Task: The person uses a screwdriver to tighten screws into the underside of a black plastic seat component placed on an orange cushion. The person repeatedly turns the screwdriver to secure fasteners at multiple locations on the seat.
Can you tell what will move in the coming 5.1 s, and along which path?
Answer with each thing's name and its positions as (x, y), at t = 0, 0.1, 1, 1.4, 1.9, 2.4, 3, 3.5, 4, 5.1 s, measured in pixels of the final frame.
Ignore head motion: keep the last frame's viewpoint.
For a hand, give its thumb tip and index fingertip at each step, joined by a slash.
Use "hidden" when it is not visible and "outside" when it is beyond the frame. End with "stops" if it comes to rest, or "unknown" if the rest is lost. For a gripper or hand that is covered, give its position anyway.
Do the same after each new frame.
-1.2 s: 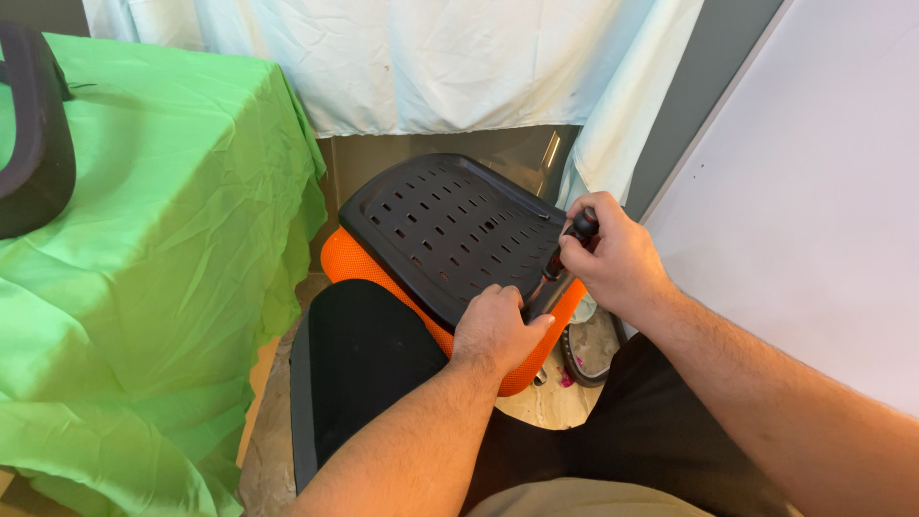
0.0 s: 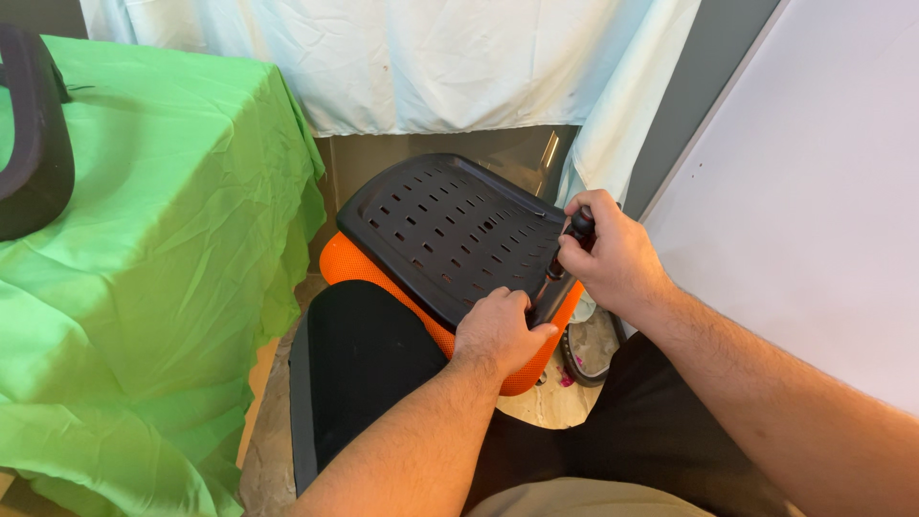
left hand: (554, 329)/(523, 313) (548, 329)/(522, 312) (540, 306)/(515, 314) (538, 303)/(515, 316) (535, 305)/(510, 318) (529, 305)/(508, 315) (549, 333)/(526, 316) (546, 307)/(523, 307) (536, 309)/(524, 312) (552, 273)/(544, 262)
right hand: (562, 240)/(572, 213) (563, 242)/(572, 215) (563, 237)/(576, 213) (556, 245)/(564, 214) (568, 243)/(552, 204) (568, 237)/(548, 207) (569, 227)/(561, 199) (561, 236)/(557, 205) (569, 231)/(558, 191) (571, 219)/(548, 196)

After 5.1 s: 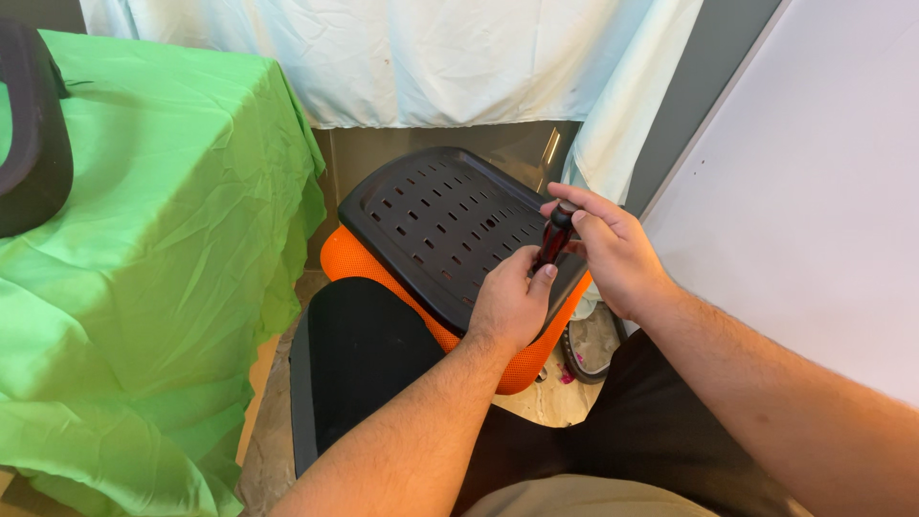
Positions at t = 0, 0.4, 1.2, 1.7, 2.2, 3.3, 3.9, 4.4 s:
left hand: (554, 269)/(546, 258) (556, 273)/(541, 259) (558, 275)/(547, 255) (560, 270)/(551, 256) (553, 320)/(532, 300) (532, 301)/(520, 299) (532, 297)/(521, 302) (533, 303)/(521, 308)
right hand: (574, 215)/(551, 192) (568, 209)/(556, 207) (562, 226)/(551, 198) (565, 232)/(550, 199) (569, 230)/(560, 201) (554, 225)/(544, 197) (558, 219)/(541, 194) (553, 231)/(543, 206)

